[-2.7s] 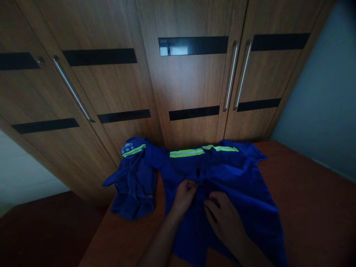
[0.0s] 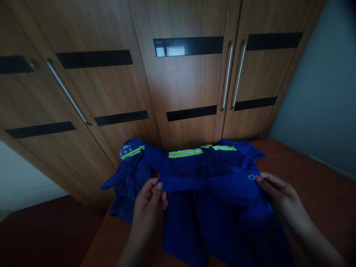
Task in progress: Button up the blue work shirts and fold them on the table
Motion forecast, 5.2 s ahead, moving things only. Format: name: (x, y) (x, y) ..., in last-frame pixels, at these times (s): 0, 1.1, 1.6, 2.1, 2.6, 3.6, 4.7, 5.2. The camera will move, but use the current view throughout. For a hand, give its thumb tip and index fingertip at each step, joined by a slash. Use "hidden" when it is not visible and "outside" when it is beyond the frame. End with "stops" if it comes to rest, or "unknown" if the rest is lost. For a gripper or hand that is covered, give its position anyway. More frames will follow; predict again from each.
left hand: (164, 184)/(165, 190) (203, 202)/(206, 195) (202, 198)/(207, 200) (204, 199)/(211, 200) (179, 189)/(188, 188) (203, 189)/(205, 187) (202, 185)/(208, 188) (178, 170)/(185, 166)
right hand: (256, 180)/(251, 177) (214, 200)/(208, 195) (214, 200)/(209, 197) (214, 197)/(209, 191) (238, 181)/(232, 178) (211, 185)/(209, 187) (211, 182)/(207, 182) (231, 164)/(227, 160)

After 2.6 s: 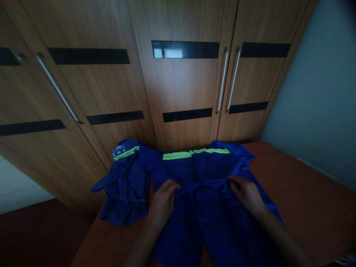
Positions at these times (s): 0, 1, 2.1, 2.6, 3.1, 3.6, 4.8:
left hand: (173, 191)/(182, 190) (197, 190)/(200, 189) (196, 187)/(202, 190) (173, 171)/(180, 167) (174, 189)/(180, 184) (192, 179)/(192, 181) (195, 180)/(197, 182)
right hand: (231, 183)/(226, 179) (205, 186)/(203, 189) (205, 184)/(201, 184) (225, 166)/(220, 162) (218, 178)/(211, 173) (204, 170)/(204, 172) (203, 179)/(199, 179)

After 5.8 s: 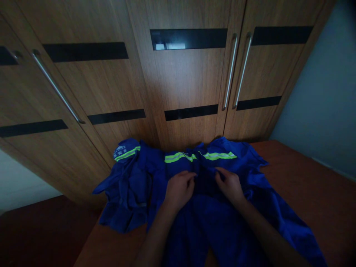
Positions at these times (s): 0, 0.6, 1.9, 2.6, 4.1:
left hand: (191, 179)/(197, 176) (180, 184)/(181, 184) (198, 185)/(203, 184) (197, 186)/(201, 187) (192, 182)/(194, 182)
right hand: (218, 173)/(214, 170) (220, 179)/(213, 175) (205, 184)/(204, 184) (206, 184)/(202, 184) (204, 183)/(198, 180)

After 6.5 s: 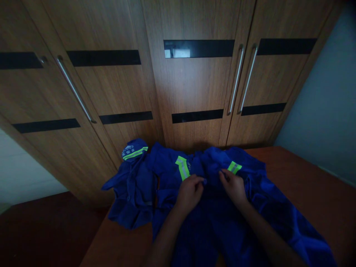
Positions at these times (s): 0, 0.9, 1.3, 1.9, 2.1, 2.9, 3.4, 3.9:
blue work shirt with reflective stripes: (217, 205) (213, 209) (215, 207) (137, 164) (144, 179) (146, 173) (144, 182) (141, 185)
left hand: (198, 182)/(204, 182) (220, 236)/(204, 180) (210, 193)/(215, 180) (115, 153)/(114, 142) (128, 180)/(128, 167) (128, 163)/(132, 146) (129, 184)/(140, 172) (165, 176)/(174, 163)

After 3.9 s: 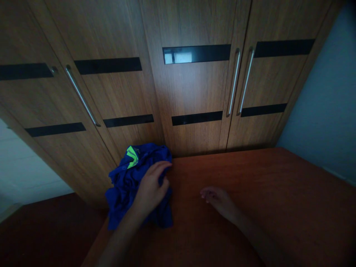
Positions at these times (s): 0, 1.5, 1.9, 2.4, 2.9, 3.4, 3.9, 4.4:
left hand: (164, 177)/(172, 164) (206, 189)/(210, 188) (206, 189)/(211, 188) (206, 189)/(211, 188) (206, 189)/(211, 188) (189, 182)/(192, 171) (151, 169)/(144, 158) (127, 150)/(124, 153)
right hand: (206, 193)/(200, 194) (200, 202)/(197, 198) (204, 196)/(200, 197) (204, 196)/(200, 198) (204, 196)/(201, 198) (211, 186)/(210, 191) stops

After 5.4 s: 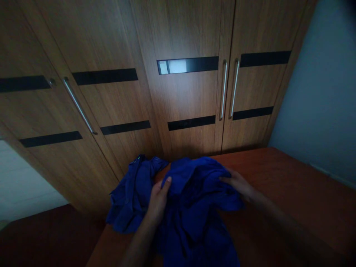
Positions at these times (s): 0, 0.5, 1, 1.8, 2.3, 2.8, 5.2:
blue work shirt with reflective stripes: (196, 208) (195, 182) (204, 210) (208, 208) (232, 151) (210, 206) (236, 207)
left hand: (171, 177)/(177, 181) (134, 139)/(137, 132) (162, 204)/(170, 185) (169, 170)/(173, 168) (129, 41)/(130, 25) (172, 161)/(173, 151) (192, 203)/(191, 178)
right hand: (221, 176)/(216, 168) (242, 114)/(244, 109) (243, 176)/(237, 170) (275, 162)/(264, 155) unknown

